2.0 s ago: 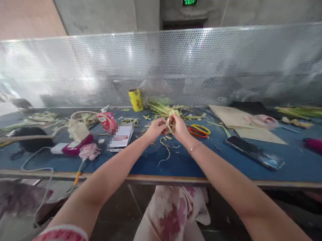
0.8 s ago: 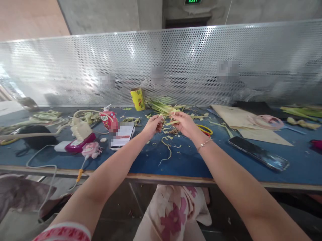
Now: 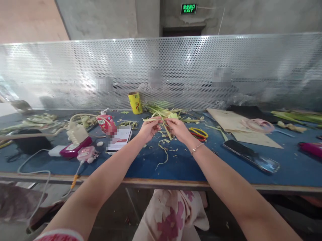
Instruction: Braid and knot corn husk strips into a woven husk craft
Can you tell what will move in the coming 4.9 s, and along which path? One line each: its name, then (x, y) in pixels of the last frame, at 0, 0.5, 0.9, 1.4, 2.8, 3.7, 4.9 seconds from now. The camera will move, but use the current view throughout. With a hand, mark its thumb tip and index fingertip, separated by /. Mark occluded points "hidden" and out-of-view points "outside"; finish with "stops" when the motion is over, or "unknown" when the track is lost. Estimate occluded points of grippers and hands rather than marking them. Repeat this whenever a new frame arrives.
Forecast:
pale green corn husk braid: (162, 120) (164, 122) (162, 123) (164, 123) (164, 127) stops
left hand: (160, 119)/(161, 118) (165, 124)/(162, 126) (163, 122)/(160, 123) (165, 127)/(165, 126) (168, 123)/(166, 127) (168, 126)/(164, 132) (163, 127)/(162, 126)
right hand: (165, 121)/(164, 121) (164, 125)/(164, 122) (161, 129)/(161, 118) (161, 125)/(166, 126) (164, 126)/(164, 126) unknown

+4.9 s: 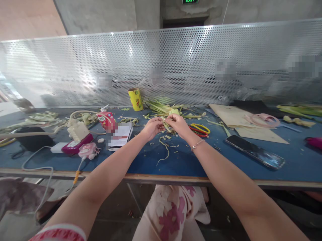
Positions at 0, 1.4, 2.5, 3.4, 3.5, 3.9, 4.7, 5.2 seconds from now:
left hand: (164, 123)/(162, 122) (166, 124)/(164, 122) (165, 126)/(164, 123) (163, 120)/(162, 122) (162, 120)/(161, 122) (167, 120)/(165, 122) (164, 116)/(163, 118) unknown
right hand: (164, 119)/(167, 121) (164, 120)/(166, 122) (173, 112)/(173, 115) (165, 118)/(167, 120) (165, 118)/(167, 120) (172, 113)/(174, 116) (178, 109)/(180, 113) (172, 111)/(170, 119)

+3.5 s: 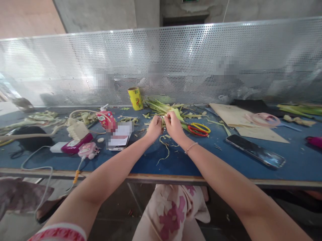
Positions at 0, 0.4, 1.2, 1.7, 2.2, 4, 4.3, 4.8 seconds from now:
pale green corn husk braid: (163, 118) (168, 118) (170, 120) (165, 117) (165, 118) (163, 116) stops
right hand: (165, 117)/(167, 119) (172, 112)/(174, 115) (178, 108)/(180, 112) (173, 111)/(170, 118) (169, 115)/(168, 120) (162, 113)/(169, 122) stops

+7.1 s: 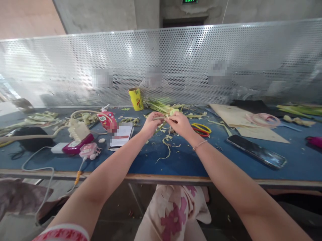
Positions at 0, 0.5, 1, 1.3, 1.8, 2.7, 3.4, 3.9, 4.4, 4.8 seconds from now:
left hand: (162, 122)/(161, 115) (167, 120)/(164, 116) (169, 127)/(167, 123) (170, 126)/(167, 122) (167, 128)/(168, 124) (163, 119)/(161, 120) (167, 121)/(163, 121) (169, 121)/(164, 123) (166, 120)/(163, 122) (164, 118)/(161, 121)
right hand: (165, 119)/(166, 124) (168, 117)/(168, 117) (168, 113)/(167, 118) (168, 113)/(172, 123) (166, 115)/(165, 115) (167, 125)/(163, 120) (165, 117)/(168, 119) (166, 118)/(167, 117) (166, 116)/(168, 117) (173, 109)/(166, 118)

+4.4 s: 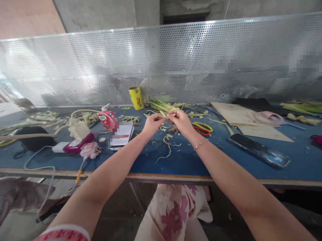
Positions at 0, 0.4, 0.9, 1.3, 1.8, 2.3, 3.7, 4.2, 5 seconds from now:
right hand: (166, 114)/(169, 115) (173, 108)/(167, 117) (169, 115)/(166, 116) (167, 119)/(163, 114) (166, 117)/(166, 115) (168, 115)/(171, 116) (167, 120)/(172, 125) (168, 118)/(172, 125) (165, 116)/(170, 124)

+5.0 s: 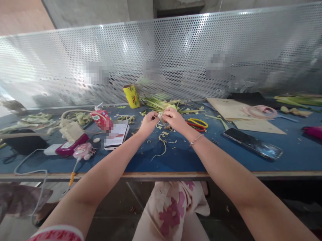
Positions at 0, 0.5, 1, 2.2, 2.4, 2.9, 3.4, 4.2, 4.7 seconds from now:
pale green corn husk braid: (160, 116) (161, 117) (160, 115) (155, 115) (156, 114) (159, 114) (157, 114) (163, 115) (169, 116)
left hand: (161, 118)/(160, 119) (160, 117)/(158, 118) (154, 116)/(155, 118) (149, 114)/(149, 116) (149, 113)/(149, 116) (154, 115)/(153, 117) (150, 113)/(149, 116) (161, 120)/(161, 121) (164, 122)/(163, 124)
right hand: (159, 114)/(165, 122) (166, 106)/(165, 112) (162, 110)/(162, 111) (156, 114)/(157, 112) (158, 112)/(159, 113) (162, 109)/(163, 115) (158, 111)/(159, 118) (167, 107)/(168, 115) (174, 103)/(175, 110)

